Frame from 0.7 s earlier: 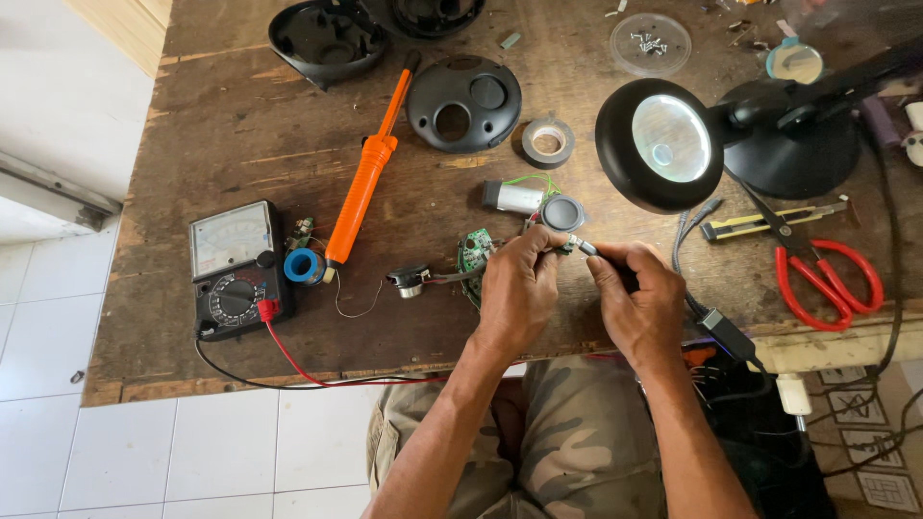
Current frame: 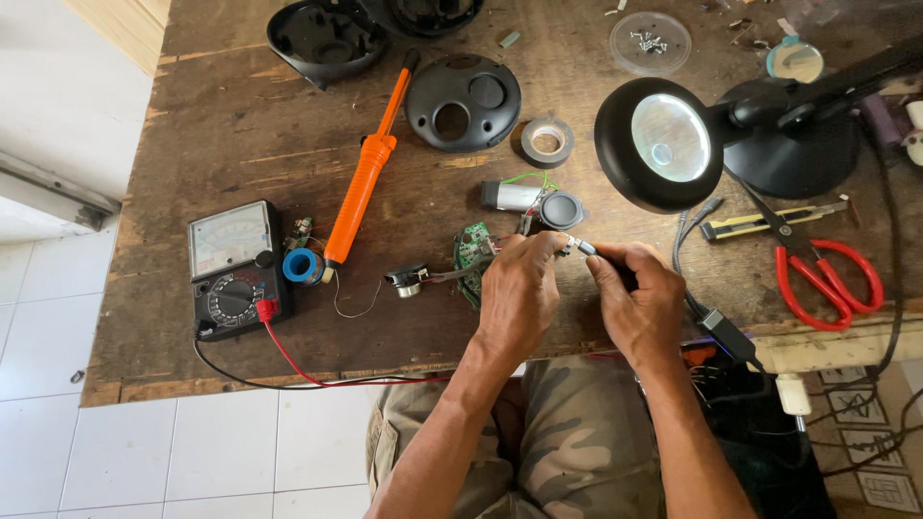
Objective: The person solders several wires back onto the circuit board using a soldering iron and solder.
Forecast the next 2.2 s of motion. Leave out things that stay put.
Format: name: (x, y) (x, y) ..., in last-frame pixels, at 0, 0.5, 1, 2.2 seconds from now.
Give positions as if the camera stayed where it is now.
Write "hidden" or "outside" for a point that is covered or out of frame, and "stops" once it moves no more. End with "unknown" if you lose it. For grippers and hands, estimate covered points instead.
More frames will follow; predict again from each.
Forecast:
small round black speaker: (407, 280) (409, 280) (421, 306) (422, 306)

